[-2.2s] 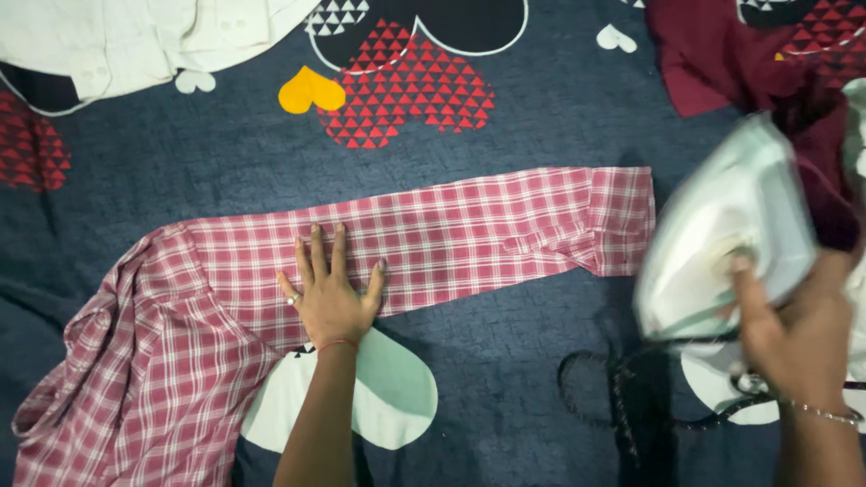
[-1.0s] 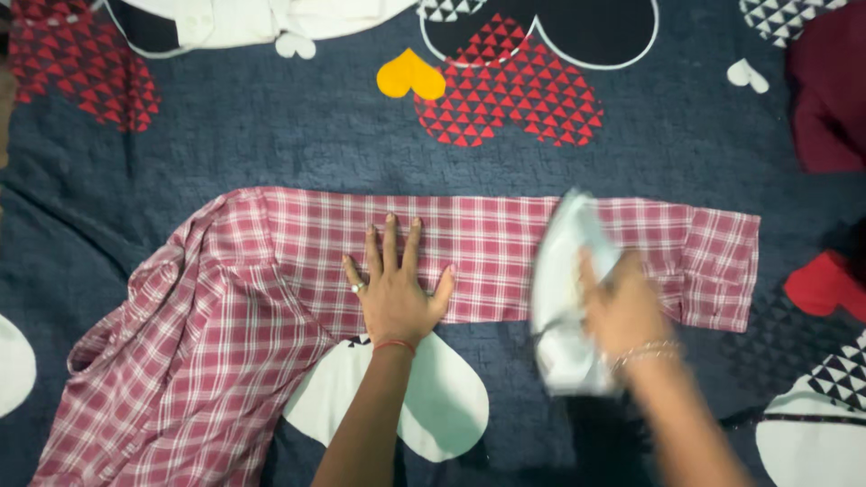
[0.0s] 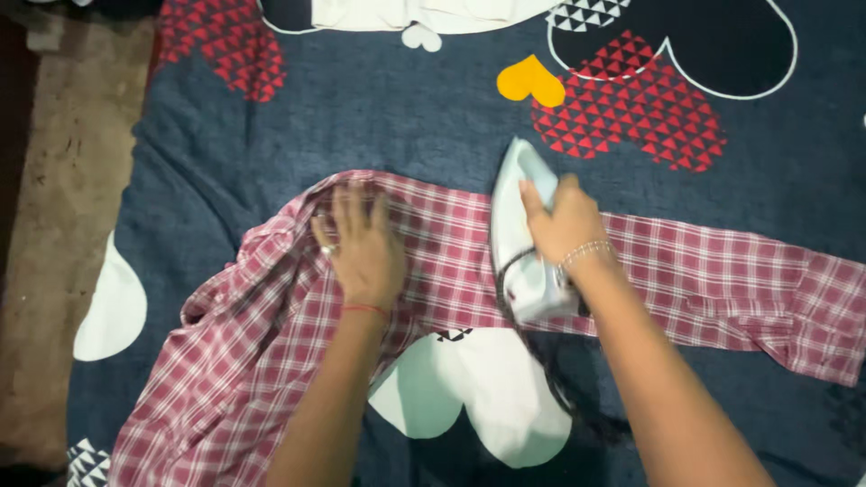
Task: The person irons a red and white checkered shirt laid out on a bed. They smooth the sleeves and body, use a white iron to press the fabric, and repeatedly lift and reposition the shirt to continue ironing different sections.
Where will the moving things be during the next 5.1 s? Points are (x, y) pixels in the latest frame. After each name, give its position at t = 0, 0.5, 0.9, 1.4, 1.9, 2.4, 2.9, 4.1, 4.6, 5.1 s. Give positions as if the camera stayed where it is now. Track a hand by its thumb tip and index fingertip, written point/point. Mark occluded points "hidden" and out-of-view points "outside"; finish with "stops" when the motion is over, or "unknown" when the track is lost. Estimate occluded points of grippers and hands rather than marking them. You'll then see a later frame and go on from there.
red and white checkered shirt: (386, 311) (353, 312) (363, 290) stops
white corded iron: (534, 237) (464, 306) (479, 364) (573, 359) (642, 345) (731, 321) (840, 324) outside outside outside
left hand: (389, 237)/(379, 196) (320, 205)/(327, 199) (372, 277)/(378, 246) (478, 311)/(449, 260) (480, 310)/(451, 257) (482, 313)/(456, 257) (490, 308)/(463, 255) (655, 370)/(620, 311) (668, 365)/(630, 303) (661, 376)/(617, 308)
right hand: (525, 186)/(555, 208) (412, 272)/(449, 262) (444, 350)/(479, 325) (564, 338)/(605, 334) (657, 306)/(696, 314) (792, 286)/(813, 317) outside outside outside (617, 311)/(621, 269)

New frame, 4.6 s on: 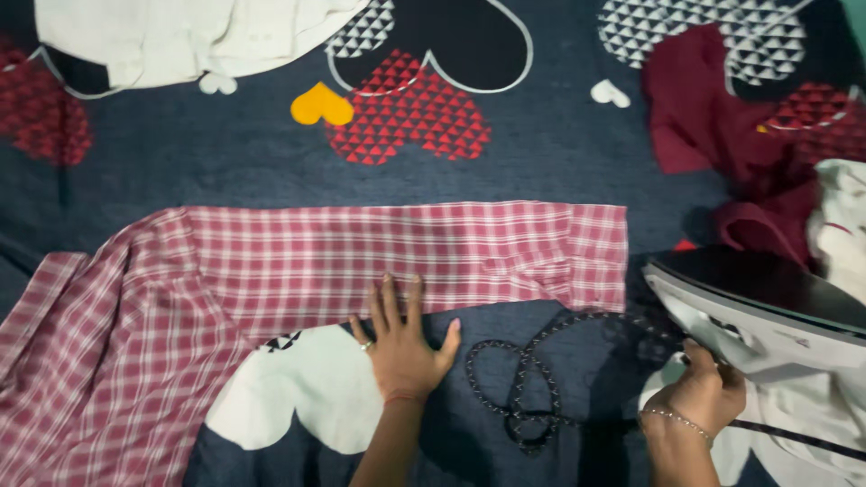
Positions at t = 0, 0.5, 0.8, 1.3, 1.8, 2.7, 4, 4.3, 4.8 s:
red and white checkered shirt: (223, 311) (223, 311) (223, 311) (246, 317) (234, 344) (24, 235) (244, 208) (253, 231) (229, 217)
white corded iron: (765, 322) (711, 290) stops
left hand: (456, 321)/(414, 276) (453, 332)/(415, 283) (388, 331)/(377, 289) (177, 242)/(182, 216) (165, 321)/(165, 293) outside (199, 321)/(157, 305) (225, 366)/(187, 345) (371, 311)/(360, 269)
right hand: (694, 341)/(711, 341) (418, 286)/(422, 250) (402, 290)/(417, 250) (397, 295)/(413, 253) (490, 277)/(498, 215) (580, 174)/(577, 110) (590, 263)/(603, 249) (609, 314)/(626, 290) (422, 299)/(430, 256)

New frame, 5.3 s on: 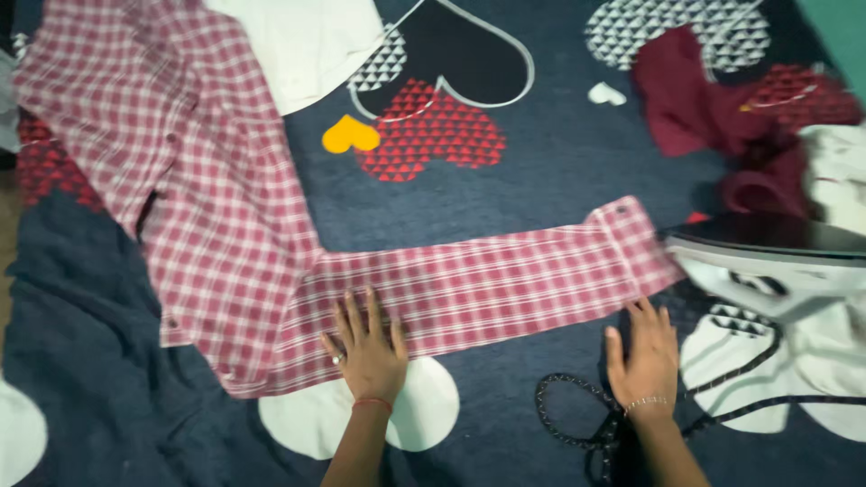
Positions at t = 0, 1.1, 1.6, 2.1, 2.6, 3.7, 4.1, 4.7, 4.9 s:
red and white checkered shirt: (277, 237) (277, 237) (277, 237) (277, 237) (277, 237) (256, 258) (264, 243) stops
white corded iron: (771, 264) (650, 266) (551, 259) (470, 278) (390, 322) (266, 388) (382, 398) (489, 358) (507, 271)
left hand: (395, 320)/(367, 288) (418, 329)/(393, 294) (422, 331)/(392, 298) (301, 349)/(277, 318) (245, 381)/(215, 359) (202, 396)/(205, 379) (302, 365)/(289, 325) (319, 353)/(298, 315) (321, 352)/(301, 313)
right hand: (614, 330)/(646, 302) (656, 232)/(674, 268) (539, 232)/(562, 256) (438, 242)/(470, 259) (356, 297)/(389, 314) (224, 370)/(267, 365) (356, 380)/(400, 357) (472, 337)/(514, 330) (491, 236)/(532, 245)

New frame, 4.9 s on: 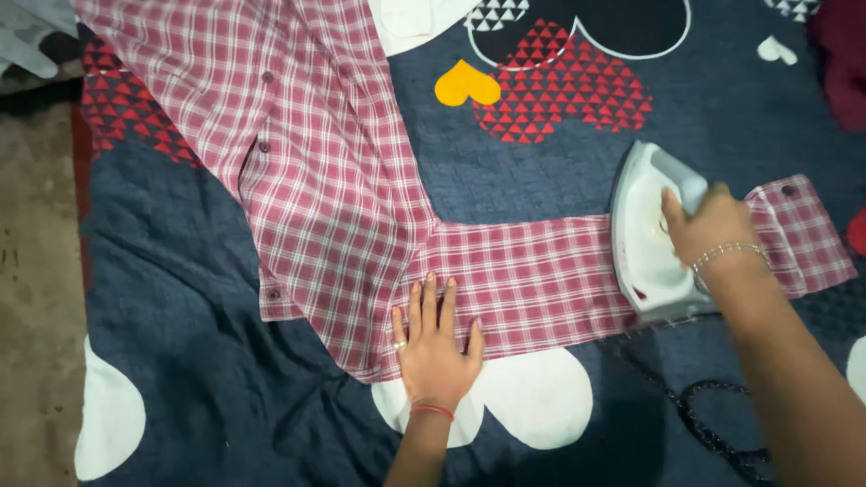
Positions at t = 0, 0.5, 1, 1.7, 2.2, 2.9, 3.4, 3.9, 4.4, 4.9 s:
red and white checkered shirt: (386, 210) (386, 210) (386, 210) (386, 210) (386, 210) (386, 210) (386, 210) (386, 210) (403, 190) (436, 177)
white corded iron: (663, 237) (746, 245) (830, 291) outside outside outside outside outside stops
left hand: (474, 324)/(450, 282) (479, 319)/(452, 279) (488, 314)/(460, 272) (502, 316)/(477, 273) (716, 284)/(663, 237) (716, 275)/(670, 232) (715, 269)/(664, 227) (734, 308)/(686, 240) (406, 345)/(406, 313) (308, 346)/(260, 300)
right hand: (665, 197)/(709, 208) (750, 210)/(787, 229) (822, 270)/outside outside outside outside outside (743, 305)/(783, 263) (715, 265)/(688, 237) outside

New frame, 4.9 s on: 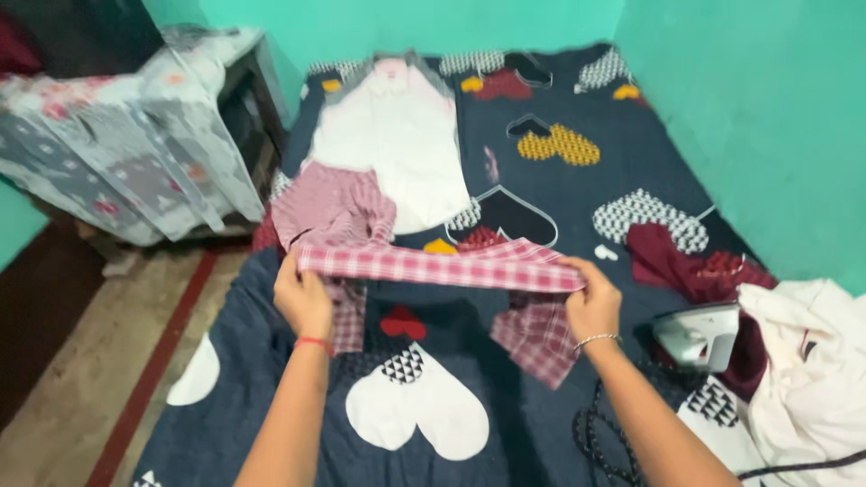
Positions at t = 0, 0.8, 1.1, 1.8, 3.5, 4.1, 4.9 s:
red and white checkered shirt: (386, 260) (443, 362) (477, 376) (479, 323) (327, 232) (462, 281) (464, 272)
left hand: (304, 263)/(297, 243) (402, 192)/(409, 155) (391, 320)/(307, 259) (172, 272)/(166, 248) unknown
right hand: (582, 289)/(565, 259) (460, 215)/(448, 152) (502, 62)/outside outside outside (578, 214)/(566, 200) (517, 207)/(524, 187)

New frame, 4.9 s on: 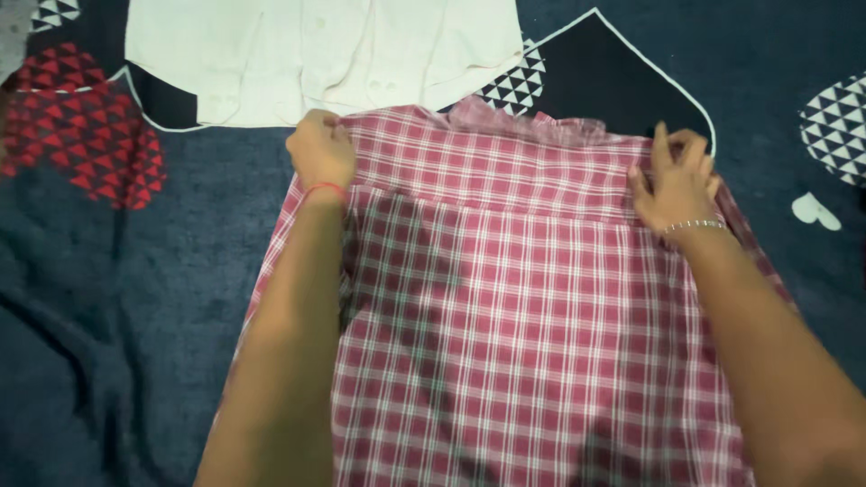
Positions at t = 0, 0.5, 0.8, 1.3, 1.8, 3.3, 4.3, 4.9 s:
red and white checkered shirt: (514, 318) (549, 305) (527, 307) (515, 311) (524, 320) (473, 401) outside outside
left hand: (341, 125)/(329, 112) (550, 167)/(544, 122) (606, 238)/(586, 192) (657, 359)/(644, 278) (307, 301)/(300, 289) outside outside outside
right hand: (631, 173)/(657, 128) (608, 165)/(628, 125) (751, 286)/(805, 292) (759, 264)/(803, 253) (433, 382)/(460, 321) (427, 407)/(467, 320) outside outside

